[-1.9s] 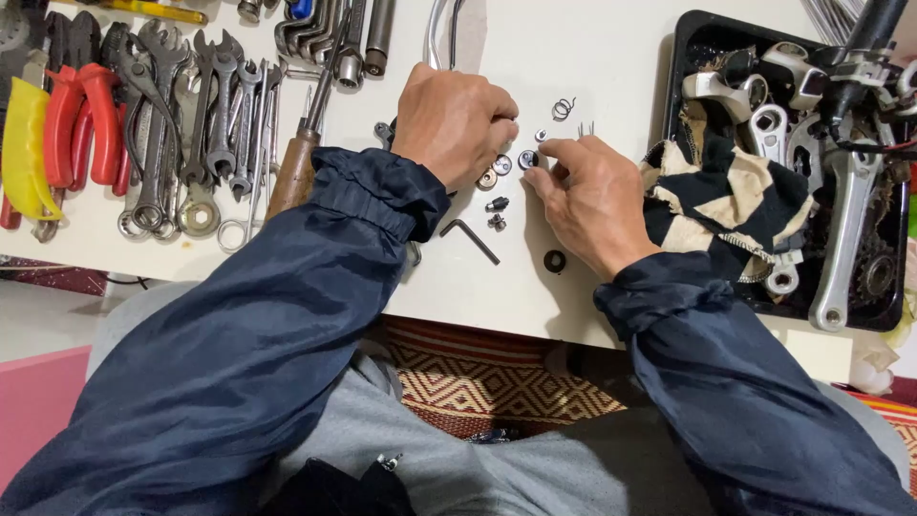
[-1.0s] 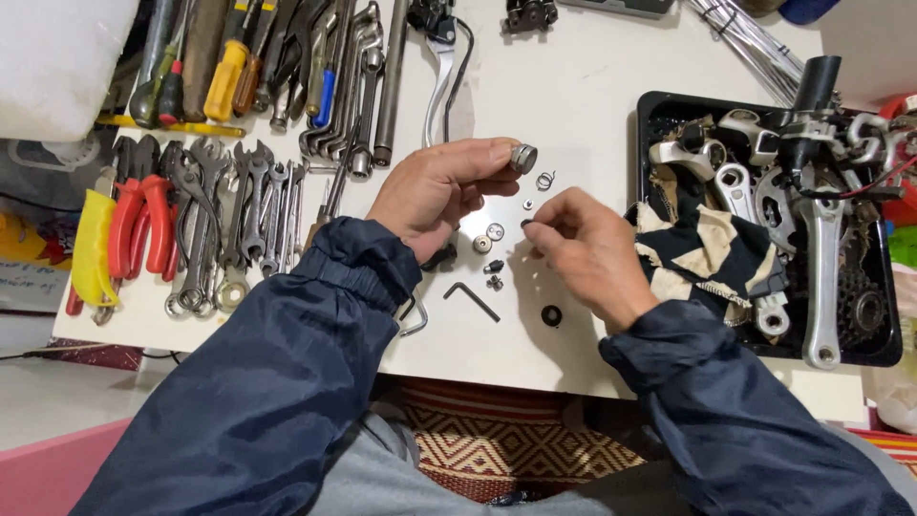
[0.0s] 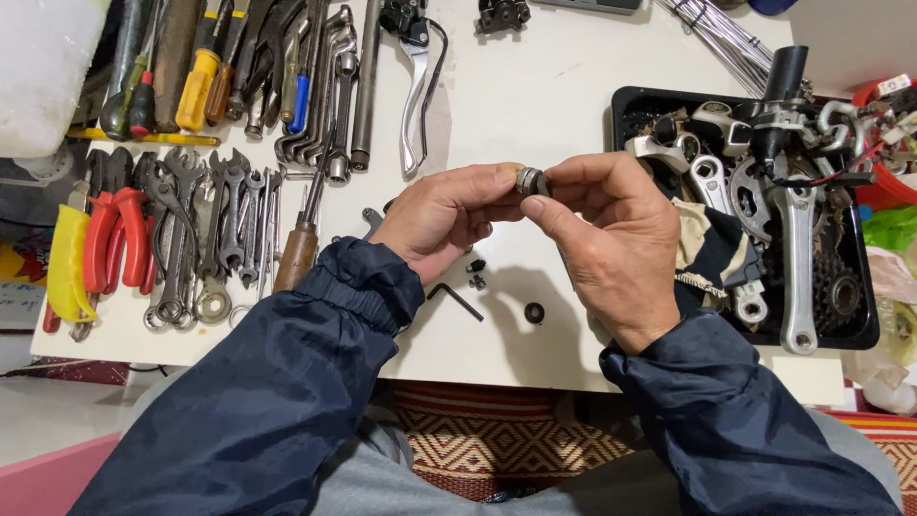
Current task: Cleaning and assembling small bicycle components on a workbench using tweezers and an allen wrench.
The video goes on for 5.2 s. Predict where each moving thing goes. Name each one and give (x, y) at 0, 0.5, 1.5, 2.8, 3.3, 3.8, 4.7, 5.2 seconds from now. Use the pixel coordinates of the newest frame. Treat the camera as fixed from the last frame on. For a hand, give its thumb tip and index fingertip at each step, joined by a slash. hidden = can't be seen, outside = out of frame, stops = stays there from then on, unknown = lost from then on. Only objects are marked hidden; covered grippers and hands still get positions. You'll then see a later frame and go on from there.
silver metal piston with stem: (526, 181) (530, 184) (534, 185) hidden hidden (518, 269) stops
left hand: (512, 175)/(529, 176) (515, 181)/(530, 181) (518, 186)/(534, 180) (518, 248)/(498, 265) (520, 261)/(504, 270) (503, 249)/(515, 220) (406, 222)/(381, 194) (416, 217)/(389, 209)
right hand: (527, 202)/(555, 178) (526, 203)/(554, 168) (530, 203)/(551, 176) (613, 231)/(625, 191) (616, 241)/(623, 210) (640, 231)/(630, 229) (584, 306)/(575, 294) (608, 287)/(598, 276)

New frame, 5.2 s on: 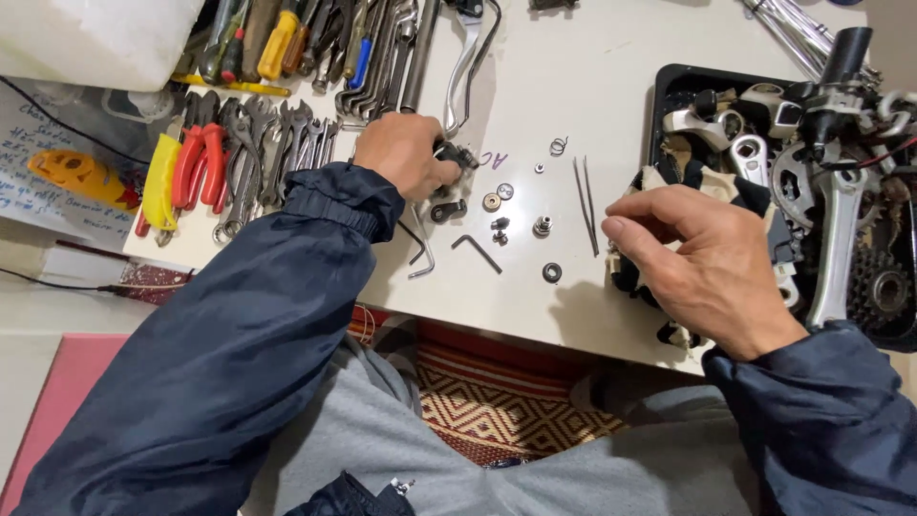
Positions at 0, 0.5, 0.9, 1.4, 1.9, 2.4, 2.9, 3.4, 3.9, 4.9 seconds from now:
black brake caliper body: (453, 156) (545, 202) (559, 209) (510, 180) (499, 190) (499, 203) (496, 225) (517, 253) stops
left hand: (451, 168)/(429, 159) (563, 220)/(544, 195) (560, 188)/(571, 194) (509, 153)/(505, 163) (505, 163)/(495, 177) (507, 175)/(492, 179) (520, 215)/(522, 217) (541, 206)/(543, 234) (559, 208)/(543, 236) (560, 227)/(545, 242)
right hand: (615, 222)/(608, 216) (571, 207)/(561, 189) (588, 191)/(566, 182) (569, 232)/(574, 208) (548, 234)/(552, 208) (553, 228)/(547, 216) (563, 215)/(558, 208) (570, 219)/(560, 208) (557, 213)/(554, 216) (551, 233)/(549, 209)

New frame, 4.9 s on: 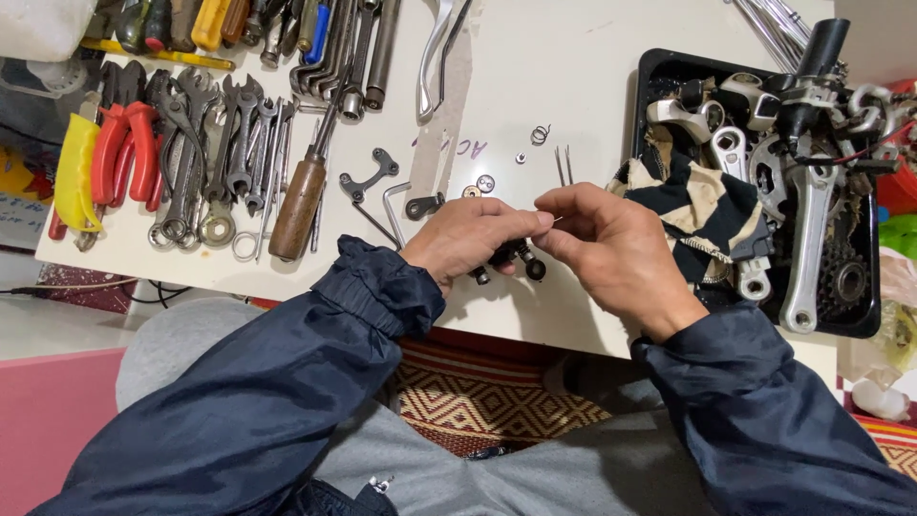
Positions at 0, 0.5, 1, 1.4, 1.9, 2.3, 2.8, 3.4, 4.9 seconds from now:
silver metal piston with stem: hidden (537, 232) (546, 222) (544, 222) (547, 221) (549, 222) (562, 206) (561, 218) (556, 226)
black brake caliper body: (502, 254) (500, 249) (501, 243) (500, 242) (503, 243) (505, 244) (509, 238) (518, 171) (530, 169)
left hand: (551, 227)/(532, 241) (555, 221)/(535, 236) (563, 206)/(540, 229) (559, 204)/(542, 225) (564, 200)/(552, 227) (566, 203)/(552, 228) (568, 188)/(557, 217) (527, 186)/(519, 136) (559, 207)/(534, 136)
right hand: (538, 230)/(535, 204) (535, 251)/(537, 206) (535, 243)/(548, 191) (539, 239)/(543, 203) (545, 239)/(547, 207) (544, 235)/(544, 204) (559, 227)/(559, 196) (559, 235)/(557, 206) (560, 243)/(549, 216)

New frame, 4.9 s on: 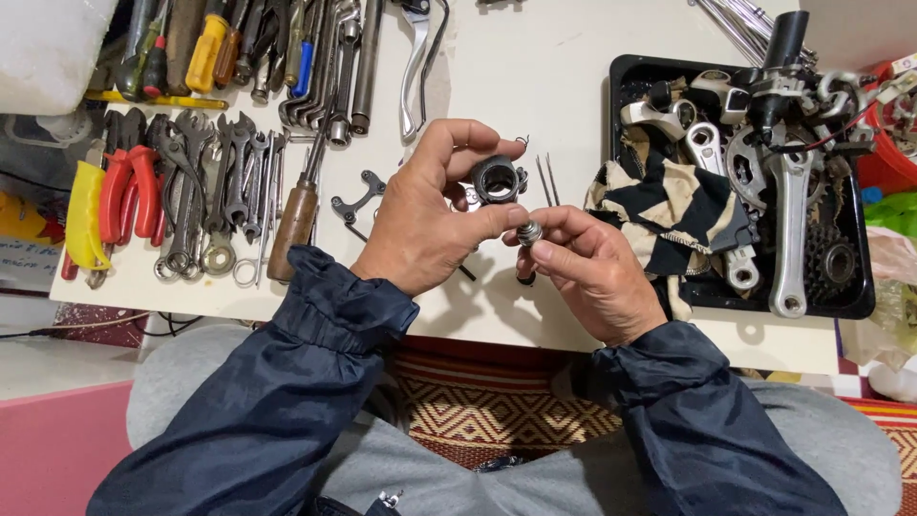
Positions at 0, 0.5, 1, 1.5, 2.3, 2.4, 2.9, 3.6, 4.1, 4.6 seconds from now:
silver metal piston with stem: (529, 232) (537, 226) (549, 222) (532, 236) (531, 229) (532, 229) (527, 231) (520, 234) (520, 238) (525, 241)
black brake caliper body: (494, 181) (482, 171) (486, 199) (506, 216) (512, 218) (514, 219) (524, 229) (520, 231) (520, 235) (525, 238)
left hand: (525, 214)/(494, 150) (502, 179)/(496, 142) (505, 181)/(495, 175) (524, 185)/(504, 171) (552, 246)/(537, 182) (551, 246)/(540, 180) (553, 252)/(554, 190) (553, 252)/(531, 197) (549, 261)/(532, 210) (549, 265)/(545, 210)
right hand: (535, 248)/(524, 223) (546, 245)/(535, 221) (559, 241)/(547, 215) (540, 252)/(531, 226) (539, 253)/(531, 223) (539, 253)/(533, 223) (533, 247)/(539, 254) (545, 250)/(541, 233) (545, 246)/(535, 226) (542, 247)/(539, 225)

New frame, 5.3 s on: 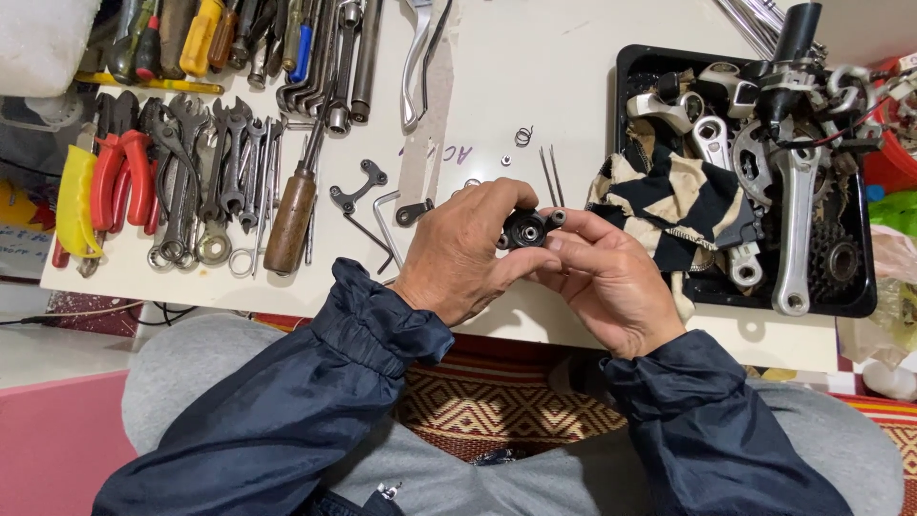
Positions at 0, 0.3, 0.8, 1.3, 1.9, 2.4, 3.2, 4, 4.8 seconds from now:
left hand: (557, 259)/(532, 199) (562, 256)/(534, 208) (545, 228)/(539, 226) (546, 244)/(545, 196) (552, 248)/(542, 202) (552, 241)/(545, 199) (547, 227)/(520, 227) (537, 223)/(523, 228) (538, 243)/(534, 208)

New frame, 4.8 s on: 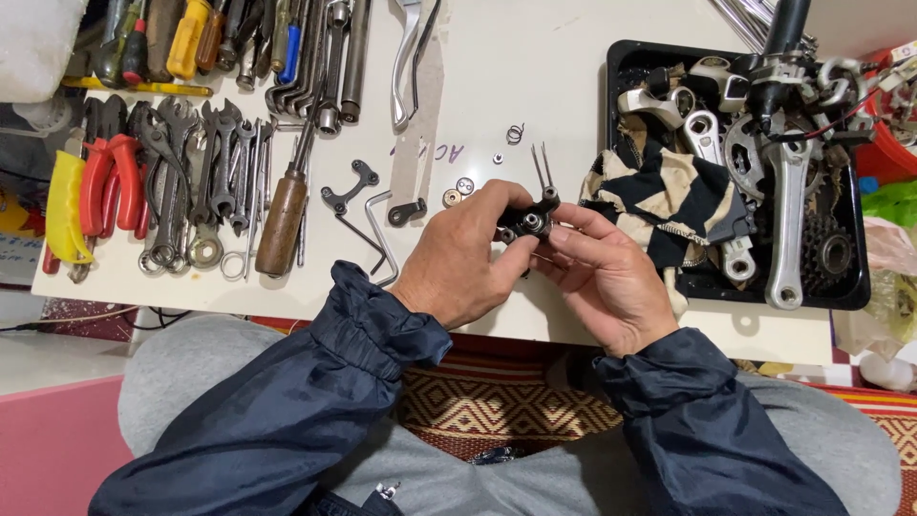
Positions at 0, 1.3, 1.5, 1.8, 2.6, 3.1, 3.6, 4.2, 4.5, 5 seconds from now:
silver metal piston with stem: (533, 221) (534, 229) (535, 228) (529, 229) (516, 230) (523, 230) (532, 236) (532, 237) (526, 230) (535, 233)
left hand: (530, 239)/(526, 204) (513, 227)/(502, 237) (511, 227)/(502, 237) (514, 228)/(505, 236) (525, 250)/(511, 213) (534, 250)/(518, 207) (520, 236)/(521, 224) (522, 229)/(521, 226) (522, 249)/(529, 206) (532, 254)/(528, 200)
right hand: (557, 237)/(553, 212) (538, 244)/(544, 217) (538, 242)/(546, 215) (541, 241)/(546, 214) (546, 240)/(551, 210) (548, 244)/(551, 212) (547, 244)/(548, 212) (545, 245)/(546, 213) (550, 242)/(552, 209) (564, 235)/(555, 215)

